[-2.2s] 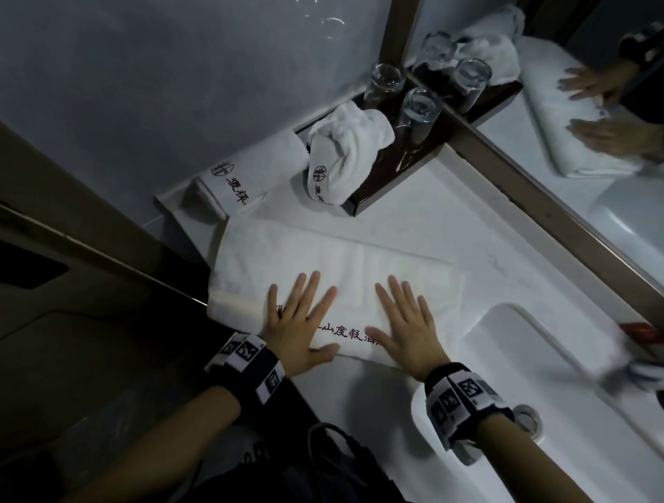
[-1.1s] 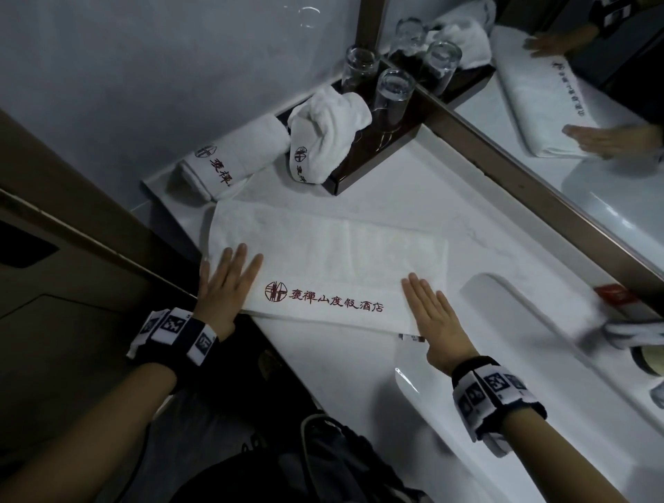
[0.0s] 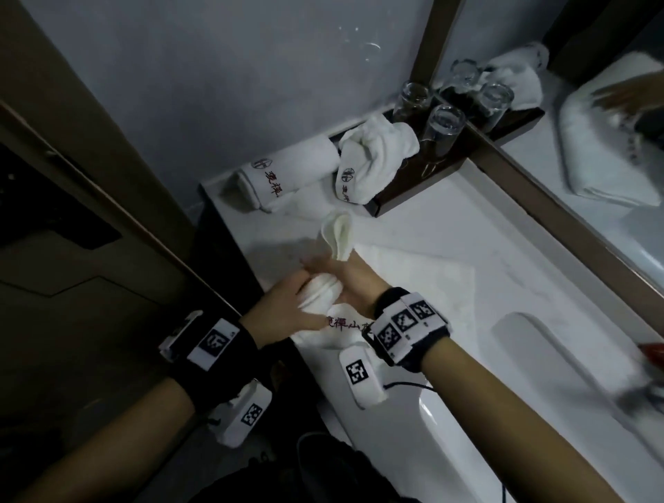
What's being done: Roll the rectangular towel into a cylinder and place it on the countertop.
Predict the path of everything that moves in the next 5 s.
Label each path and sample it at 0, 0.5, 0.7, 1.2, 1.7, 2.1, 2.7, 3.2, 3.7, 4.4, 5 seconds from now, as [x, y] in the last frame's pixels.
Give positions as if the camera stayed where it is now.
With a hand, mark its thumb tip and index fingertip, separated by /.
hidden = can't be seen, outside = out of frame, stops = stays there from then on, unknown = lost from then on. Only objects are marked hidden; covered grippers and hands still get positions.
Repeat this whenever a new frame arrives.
white towel with red lettering: [382, 288] [365, 220] [344, 292] [343, 295] [337, 295] [338, 293] [334, 292] [336, 291] [334, 295] stops
left hand: [329, 319]/[331, 286] [220, 253]/[272, 270] [282, 266]/[293, 261] [294, 278]/[277, 239] [384, 431]/[387, 363] [358, 416]/[362, 355] [333, 417]/[352, 383] [316, 440]/[347, 382] [328, 413]/[335, 386] [319, 377]/[319, 366] [315, 383]/[321, 379]
right hand: [303, 256]/[307, 252] [400, 228]/[385, 208] [407, 328]/[403, 305] [387, 397]/[382, 398] [412, 381]/[422, 384] [402, 420]/[406, 392] [415, 407]/[399, 370] [414, 429]/[390, 394] [415, 421]/[394, 397] [384, 350]/[390, 344] [368, 402]/[354, 353]

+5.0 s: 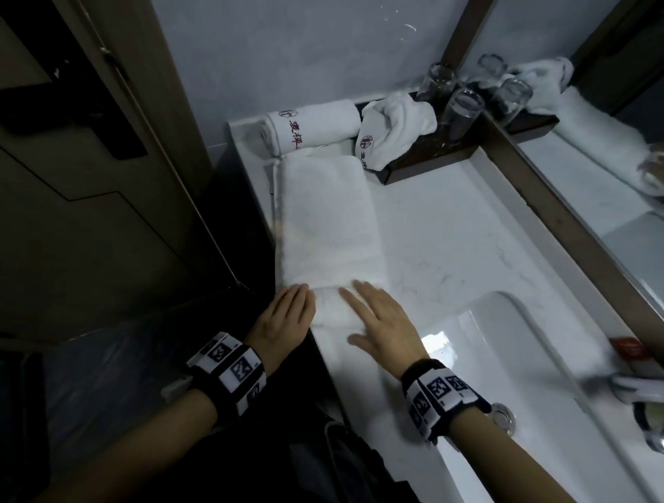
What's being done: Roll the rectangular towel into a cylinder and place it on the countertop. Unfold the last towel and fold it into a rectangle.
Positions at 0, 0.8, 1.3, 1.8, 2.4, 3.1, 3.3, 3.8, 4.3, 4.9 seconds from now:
white towel with red lettering: [330, 244] [331, 257] [327, 255] [329, 251] [324, 233] [337, 184] [330, 172] [324, 147] stops
left hand: [305, 305]/[310, 311] [302, 287]/[309, 276] [294, 296]/[302, 273] [298, 274]/[297, 244] [292, 282]/[290, 236] [308, 218]/[300, 183] [301, 203]/[293, 174] [301, 170]/[284, 159] [308, 176]/[288, 150] [302, 186]/[285, 157]
right hand: [350, 337]/[345, 290] [365, 267]/[384, 268] [360, 313]/[357, 267] [362, 249]/[377, 239] [352, 222]/[360, 217] [345, 170]/[349, 184] [335, 157]/[339, 174] [330, 135]/[350, 155] [340, 150]/[371, 163] [389, 129]/[409, 134]

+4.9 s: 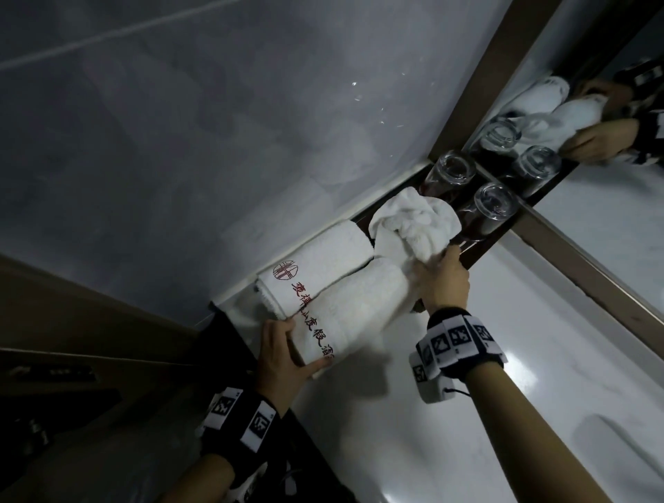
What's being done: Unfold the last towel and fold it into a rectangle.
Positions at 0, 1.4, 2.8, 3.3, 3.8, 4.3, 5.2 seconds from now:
white towel with red lettering: [348, 311] [351, 313] [358, 321] stops
white towel with red lettering: [415, 228] [459, 255] [425, 502] outside outside [434, 471] [393, 424]
left hand: [330, 364]/[297, 328] [321, 367]/[297, 331] outside/[404, 475] outside outside outside/[362, 470] outside/[364, 479]
right hand: [413, 258]/[437, 255] [510, 249]/[511, 237] [440, 502]/[465, 490] outside/[447, 486] [514, 471]/[481, 441] [524, 491]/[542, 474] [460, 461]/[481, 474]

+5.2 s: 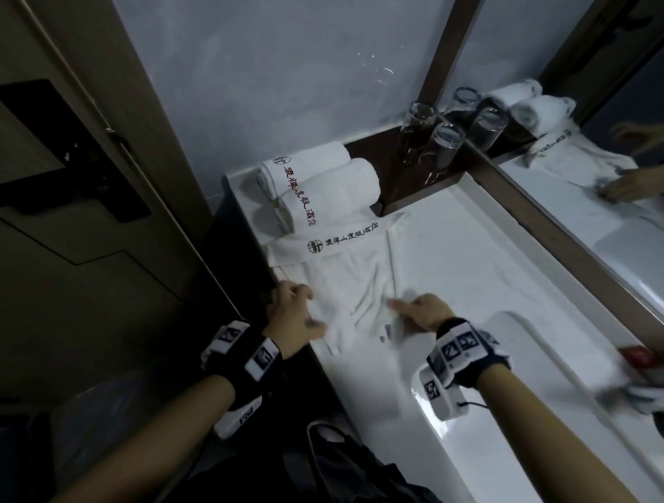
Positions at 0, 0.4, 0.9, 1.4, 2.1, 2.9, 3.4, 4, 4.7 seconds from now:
white towel with red lettering: [342, 282] [345, 278] [344, 284] [365, 328] [368, 317] [361, 308] [359, 318] [367, 294] [364, 289]
left hand: [322, 326]/[309, 296] [337, 333]/[340, 322] [281, 341]/[280, 336] [306, 361]/[308, 356] [294, 290]/[323, 267] [344, 375]/[346, 360] [292, 386]/[283, 372] [279, 265]/[282, 255] [286, 254]/[290, 243]
right hand: [385, 301]/[402, 318] [363, 346]/[377, 321] [410, 328]/[406, 310] [412, 340]/[445, 349] [407, 290]/[409, 266] [392, 369]/[401, 350] [438, 363]/[432, 348] [455, 282]/[452, 279] [429, 262]/[431, 253]

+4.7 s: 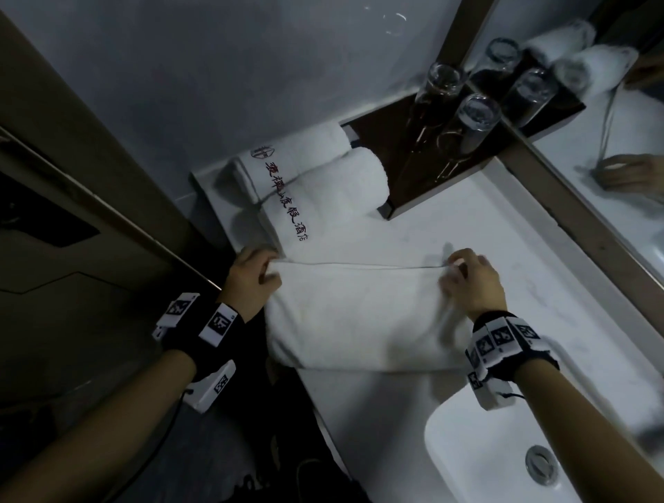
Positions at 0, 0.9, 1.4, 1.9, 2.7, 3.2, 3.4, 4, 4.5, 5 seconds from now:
white towel with red lettering: [368, 315] [389, 324] [389, 330] [364, 323] [377, 345] [388, 328] [387, 330] [377, 318] [385, 307] [389, 309]
left hand: [273, 277]/[277, 262] [308, 337]/[283, 300] [298, 265]/[314, 247] [355, 345]/[347, 310] [337, 326]/[345, 264] [357, 344]/[335, 326] [361, 349]/[355, 341] [357, 285]/[349, 262] [375, 262]/[357, 224] [333, 380]/[338, 354]
right hand: [447, 278]/[449, 266] [480, 307]/[488, 309] [467, 350]/[482, 361] [426, 398]/[419, 408] [403, 330]/[410, 309] [428, 310]/[435, 311] [420, 307]/[421, 277] [430, 265]/[453, 249] [444, 260]/[464, 233] [371, 419]/[373, 379]

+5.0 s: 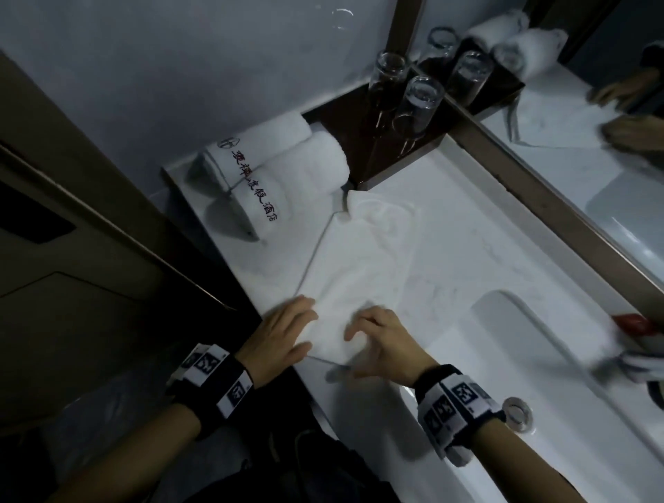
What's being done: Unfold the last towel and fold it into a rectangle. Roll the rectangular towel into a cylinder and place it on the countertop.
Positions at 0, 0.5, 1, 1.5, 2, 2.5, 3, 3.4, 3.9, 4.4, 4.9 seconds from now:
white towel with red lettering: [358, 275] [356, 285] [354, 299] [350, 322] [350, 316] [352, 312] [352, 297] [356, 283] [357, 274] [360, 281] [363, 268]
left hand: [311, 344]/[315, 322] [300, 396]/[310, 360] [305, 377]/[310, 357] [302, 377]/[295, 376] [296, 366]/[315, 361] [304, 361]/[298, 356] [301, 379]/[312, 362] [316, 297]/[317, 278] [314, 294]/[332, 273] [321, 280]/[328, 262] [317, 274]/[343, 258]
right hand: [349, 375]/[348, 340] [371, 357]/[379, 348] [370, 401]/[369, 369] [385, 394]/[392, 386] [383, 366]/[386, 357] [383, 369]/[381, 362] [381, 365]/[385, 338] [391, 299]/[404, 299] [395, 283]/[413, 283] [398, 288]/[403, 279] [377, 295]/[388, 265]

